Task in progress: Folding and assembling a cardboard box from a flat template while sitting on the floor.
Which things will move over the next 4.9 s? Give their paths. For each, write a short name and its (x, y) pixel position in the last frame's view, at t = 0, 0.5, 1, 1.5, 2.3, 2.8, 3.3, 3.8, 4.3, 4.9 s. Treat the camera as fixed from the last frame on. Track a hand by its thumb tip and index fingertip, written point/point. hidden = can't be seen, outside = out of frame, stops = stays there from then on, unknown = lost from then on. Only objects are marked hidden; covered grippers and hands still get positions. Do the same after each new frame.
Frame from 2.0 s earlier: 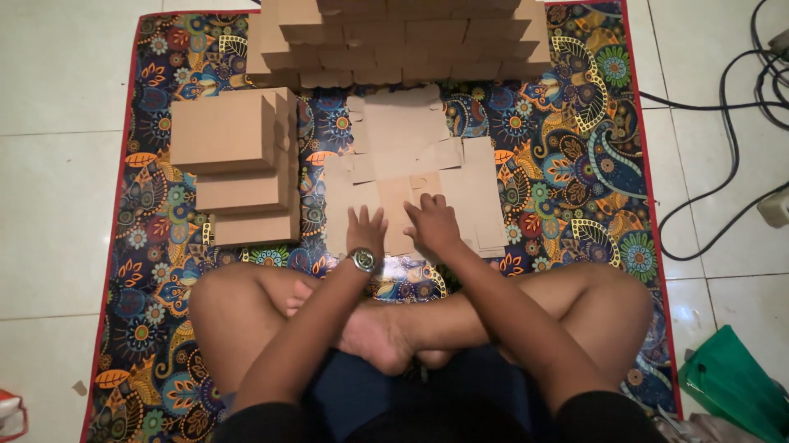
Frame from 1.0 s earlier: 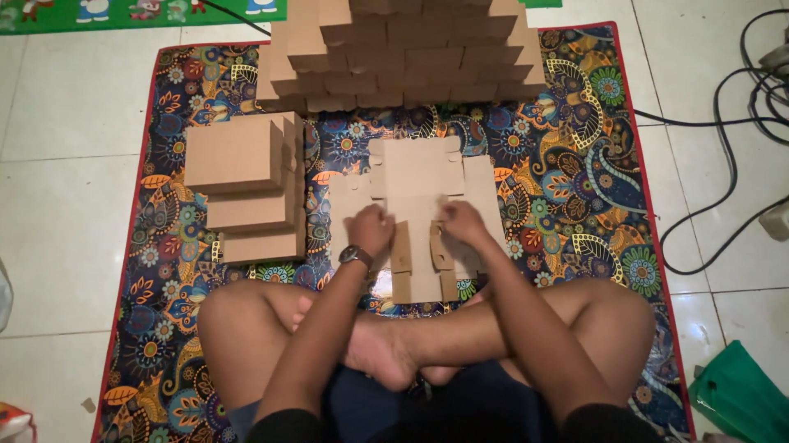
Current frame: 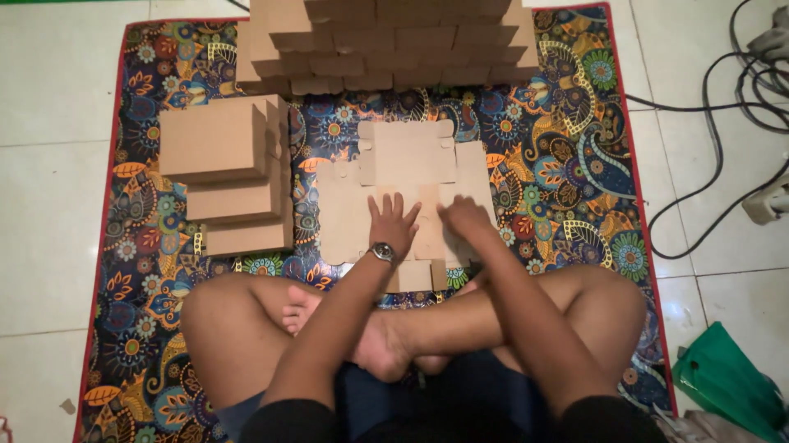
brown cardboard box template: (409, 203) (414, 203) (413, 207) (410, 206) (414, 228) (411, 230) (413, 226) (412, 226) (411, 225) (403, 201)
left hand: (418, 224)/(418, 205) (401, 216)/(401, 193) (370, 224)/(384, 206) (390, 237)/(388, 222) (368, 213)/(356, 208) (387, 213)/(391, 203) (389, 209)/(391, 197) (385, 197)/(383, 174) (379, 193)/(377, 189) (397, 229)/(394, 220)
right hand: (441, 211)/(454, 215) (421, 220)/(402, 201) (426, 231)/(404, 207) (417, 228)/(411, 209) (462, 206)/(470, 200) (434, 206)/(433, 200) (440, 215)/(432, 201) (431, 214)/(435, 177) (440, 202)/(444, 175) (419, 220)/(409, 215)

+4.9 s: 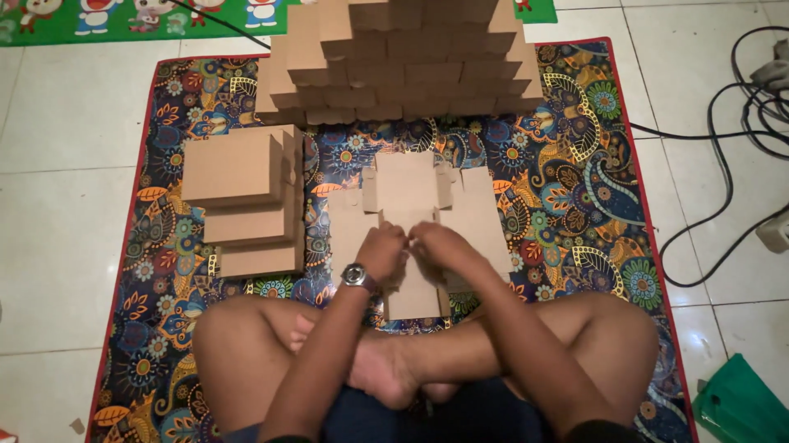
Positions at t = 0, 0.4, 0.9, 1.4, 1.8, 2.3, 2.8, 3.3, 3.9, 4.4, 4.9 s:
brown cardboard box template: (409, 228) (413, 229) (411, 219) (415, 219) (407, 215) (409, 217) (410, 218) (412, 218) (411, 212) (417, 213) (418, 223)
left hand: (403, 256)/(400, 247) (376, 251)/(377, 247) (416, 276)/(412, 275) (402, 288)/(407, 274) (401, 277)/(402, 272) (391, 259)/(399, 249) (399, 280)/(407, 250) (396, 279)/(406, 251) (400, 259)/(396, 260) (395, 234)/(399, 211) (409, 258)/(403, 216)
right hand: (424, 247)/(415, 242) (449, 252)/(447, 243) (443, 279)/(442, 266) (451, 294)/(451, 276) (443, 291)/(439, 279) (432, 255)/(430, 248) (427, 269)/(430, 228) (426, 276)/(425, 231) (438, 265)/(437, 266) (437, 235)/(435, 222) (425, 263)/(429, 218)

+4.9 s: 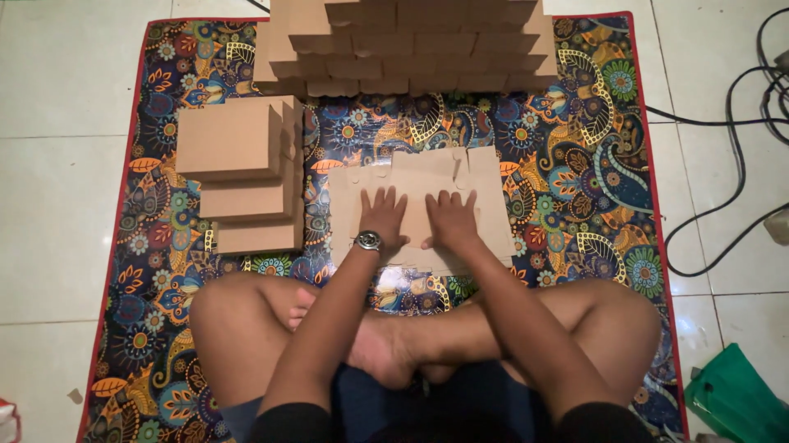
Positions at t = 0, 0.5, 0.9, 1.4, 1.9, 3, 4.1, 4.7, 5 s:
brown cardboard box template: (419, 206) (418, 211) (421, 231) (424, 222) (422, 228) (426, 232) (435, 236) (429, 202) (424, 197)
left hand: (408, 241)/(404, 198) (427, 264)/(402, 264) (402, 221)/(386, 197) (388, 183)/(378, 164) (371, 189)/(384, 182) (402, 215)/(398, 214) (406, 239)/(411, 229) (380, 198)/(357, 170) (373, 214)/(354, 200)
right hand: (425, 247)/(430, 201) (433, 258)/(440, 246) (453, 207)/(460, 191) (445, 183)/(461, 158) (472, 184)/(463, 175) (459, 202)/(455, 200) (482, 234)/(486, 209) (480, 192)/(485, 191) (465, 212)/(475, 196)

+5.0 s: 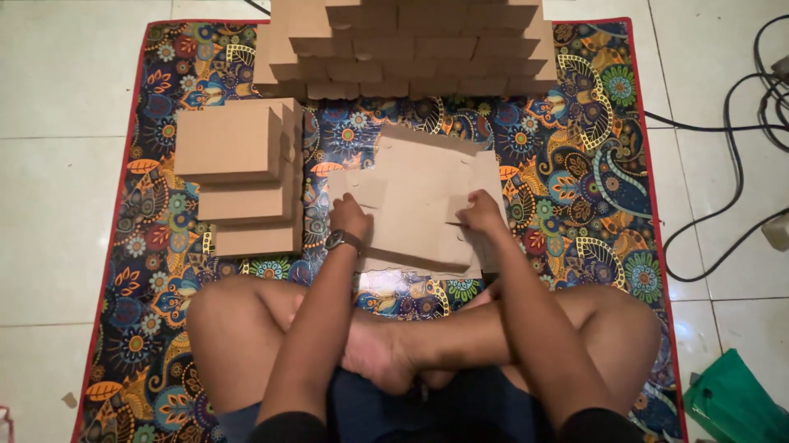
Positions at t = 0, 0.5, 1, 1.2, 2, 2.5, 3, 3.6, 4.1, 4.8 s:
brown cardboard box template: (419, 201) (418, 201) (420, 199) (416, 199) (417, 200) (425, 202) (421, 198) (426, 196) (420, 200) (427, 218)
left hand: (369, 218)/(350, 203) (375, 226)/(356, 200) (371, 226)/(362, 210) (379, 225)/(375, 208) (411, 258)/(404, 231) (387, 259)/(379, 248) (409, 258)/(408, 248) (404, 227)/(387, 208) (403, 217)/(391, 212) (407, 231)/(394, 235)
right hand: (460, 216)/(470, 200) (462, 203)/(468, 187) (464, 229)/(484, 218) (462, 223)/(474, 208) (432, 257)/(430, 230) (445, 259)/(456, 238) (442, 269)/(437, 250) (443, 213)/(469, 205) (437, 226)/(442, 217) (458, 237)/(459, 235)

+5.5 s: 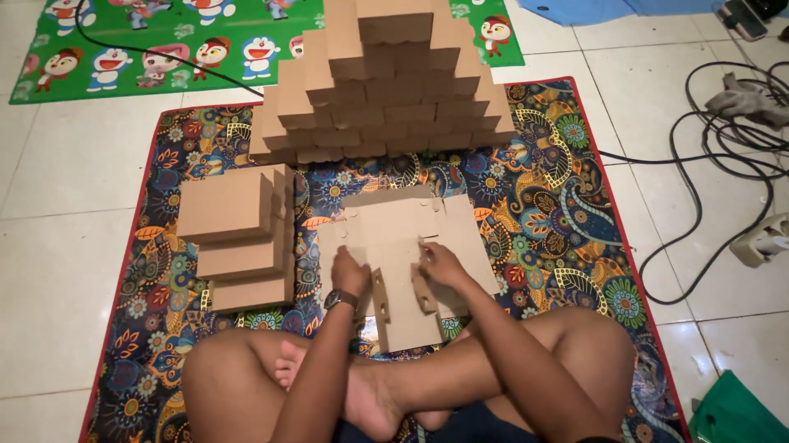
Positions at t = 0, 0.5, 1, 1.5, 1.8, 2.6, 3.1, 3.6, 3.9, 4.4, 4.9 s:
brown cardboard box template: (397, 267) (398, 262) (399, 266) (397, 282) (390, 286) (392, 285) (394, 281) (406, 267) (404, 262) (403, 245) (405, 236)
left hand: (368, 267)/(348, 251) (400, 284)/(382, 271) (374, 262)/(375, 267) (363, 266)/(344, 253) (361, 264)/(362, 255) (376, 254)/(365, 248) (377, 250)/(377, 228) (370, 239)/(364, 218) (387, 270)/(359, 249) (372, 273)/(366, 268) (377, 284)/(372, 269)
right hand: (419, 264)/(421, 248) (413, 282)/(416, 262) (424, 271)/(424, 266) (436, 266)/(450, 252) (436, 269)/(438, 263) (418, 264)/(424, 249) (410, 262)/(422, 233) (444, 243)/(450, 215) (420, 246)/(422, 235) (383, 320)/(388, 314) (383, 285)/(383, 286)

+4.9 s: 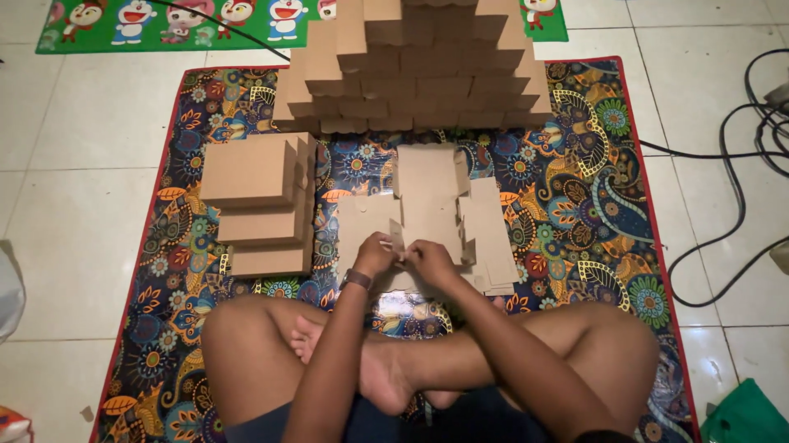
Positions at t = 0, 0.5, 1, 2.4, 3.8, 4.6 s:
brown cardboard box template: (430, 212) (431, 209) (431, 209) (411, 200) (404, 196) (438, 217)
left hand: (398, 258)/(393, 242) (393, 255)/(388, 240) (399, 254)/(401, 251) (434, 262)/(425, 264) (418, 251)/(429, 234) (443, 270)/(433, 227)
right hand: (404, 259)/(404, 260) (405, 264)/(406, 252) (401, 269)/(405, 253) (439, 239)/(446, 241) (428, 250)/(435, 235) (451, 200)/(454, 204)

